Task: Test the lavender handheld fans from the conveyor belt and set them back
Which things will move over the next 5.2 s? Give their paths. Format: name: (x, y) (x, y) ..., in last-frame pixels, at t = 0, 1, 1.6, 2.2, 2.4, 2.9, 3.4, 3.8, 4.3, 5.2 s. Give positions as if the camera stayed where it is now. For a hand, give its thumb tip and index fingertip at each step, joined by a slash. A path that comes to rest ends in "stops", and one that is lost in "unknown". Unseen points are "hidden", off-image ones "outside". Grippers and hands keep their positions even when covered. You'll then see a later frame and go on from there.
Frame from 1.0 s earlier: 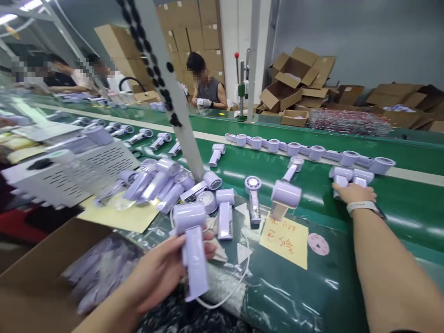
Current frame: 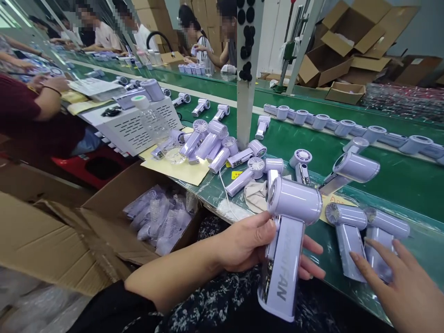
lavender handheld fan: (287, 242) (258, 227) (271, 226) (267, 230) (270, 233) (250, 230) outside hidden hidden hidden
lavender handheld fan: (262, 126) (262, 126) (262, 126) (262, 126) (262, 126) (262, 126) (262, 126) (262, 126) (294, 129) (225, 174)
lavender handheld fan: (355, 146) (355, 146) (355, 146) (355, 146) (355, 146) (355, 146) (355, 146) (355, 146) outside (251, 172)
white wiping cloth: (255, 195) hidden (297, 223) (295, 231) (301, 221) (281, 172) (271, 185) stops
white charging cable: (223, 183) (223, 183) (223, 183) (223, 183) (223, 183) (223, 183) (223, 183) (223, 183) (223, 183) (273, 248)
left hand: (279, 226)/(314, 233) (249, 211)/(275, 239) (290, 260)/(284, 218) (281, 260)/(275, 223) (277, 258)/(273, 228) (260, 239)/(261, 245) (275, 219)/(277, 223) (281, 145)/(275, 153) (308, 132)/(299, 125) (214, 165)/(239, 180)

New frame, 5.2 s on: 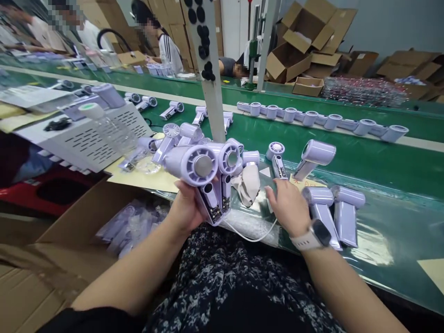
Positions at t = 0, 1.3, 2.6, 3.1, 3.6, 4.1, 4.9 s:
lavender handheld fan: (199, 178) (216, 179) (214, 172) (245, 190) (240, 190) (242, 194) (243, 193)
lavender handheld fan: (228, 171) (224, 170) hidden (294, 195) (287, 193) (282, 199) (287, 195)
white charging cable: (258, 240) (239, 271) (247, 250) stops
left hand: (178, 171)/(212, 181) (182, 170)/(224, 186) (214, 182)/(224, 178) (260, 221)/(256, 197) (256, 216)/(253, 193) (253, 203)/(249, 195) (255, 204)/(249, 198)
right hand: (267, 188)/(266, 191) (249, 223)/(245, 239) unknown

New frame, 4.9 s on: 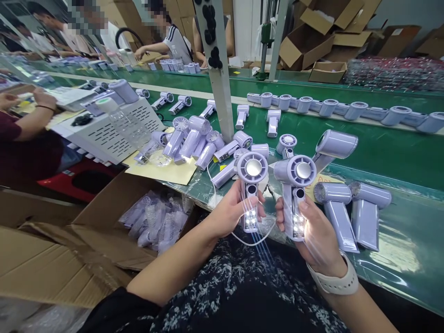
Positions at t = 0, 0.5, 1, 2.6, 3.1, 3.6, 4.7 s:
lavender handheld fan: (251, 187) (264, 196) (262, 196) (157, 194) (195, 162) (253, 208) (244, 226)
lavender handheld fan: (297, 190) (312, 200) (308, 206) hidden hidden hidden hidden
white wiping cloth: (255, 178) (255, 178) (255, 178) (255, 178) (255, 178) (255, 178) (274, 170)
left hand: (262, 198)/(256, 192) (257, 195)/(257, 180) (263, 195)/(274, 201) (214, 202)/(211, 191) (219, 165)/(217, 167) (262, 208)/(264, 211) (255, 251)/(251, 226)
right hand: (295, 197)/(285, 199) (316, 201)/(296, 194) (318, 197)/(298, 207) unknown

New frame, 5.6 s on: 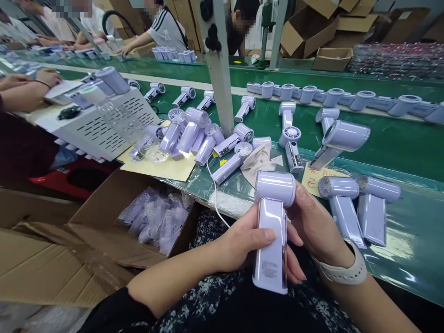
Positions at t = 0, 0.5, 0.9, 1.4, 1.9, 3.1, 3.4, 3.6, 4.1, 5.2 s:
lavender handheld fan: (273, 222) (280, 228) (267, 197) (264, 221) (267, 219) (268, 232) (274, 231) (271, 232) (269, 237) (272, 229)
left hand: (278, 229)/(298, 240) (294, 250)/(293, 235) (259, 229)/(263, 197) (139, 160)/(129, 158) (136, 162)/(127, 159) (264, 208)/(261, 205) (272, 213)/(270, 211) (256, 188)/(257, 189) (243, 175)/(243, 179) (133, 118)/(119, 118)

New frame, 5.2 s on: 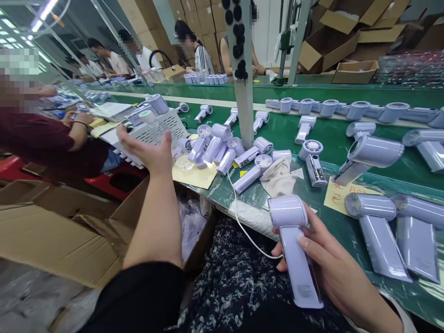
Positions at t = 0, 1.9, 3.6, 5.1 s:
lavender handheld fan: (294, 242) (282, 230) (269, 238) hidden
lavender handheld fan: (361, 132) (361, 132) (361, 132) (414, 139)
lavender handheld fan: (427, 148) (427, 148) hidden outside
white wiping cloth: (279, 177) (279, 177) (301, 173) (289, 176)
left hand: (174, 133)/(163, 133) (175, 138)/(143, 131) (268, 249)/(269, 220) (259, 179)/(260, 184)
right hand: (296, 229)/(297, 203) (282, 216)/(289, 195) (287, 165)/(281, 166) (413, 151)/(422, 155)

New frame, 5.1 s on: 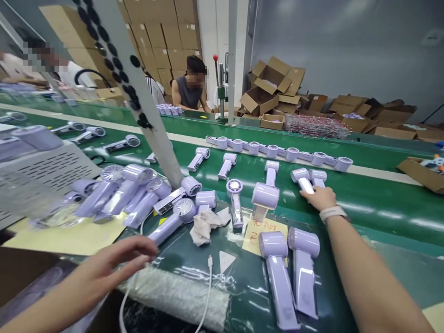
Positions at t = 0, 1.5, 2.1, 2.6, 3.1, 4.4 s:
lavender handheld fan: (302, 180) (72, 297) (49, 331) (78, 320) hidden (170, 268)
lavender handheld fan: (318, 179) (46, 303) (15, 331) (59, 315) (199, 282) (210, 294)
white charging cable: (205, 310) outside outside outside outside outside
left hand: (153, 253)/(158, 256) outside/(109, 295) outside/(96, 316) outside/(120, 307) unknown
right hand: (305, 189)/(311, 191) outside (151, 329)/outside outside (178, 329)/(197, 285) (207, 318)/(217, 285)

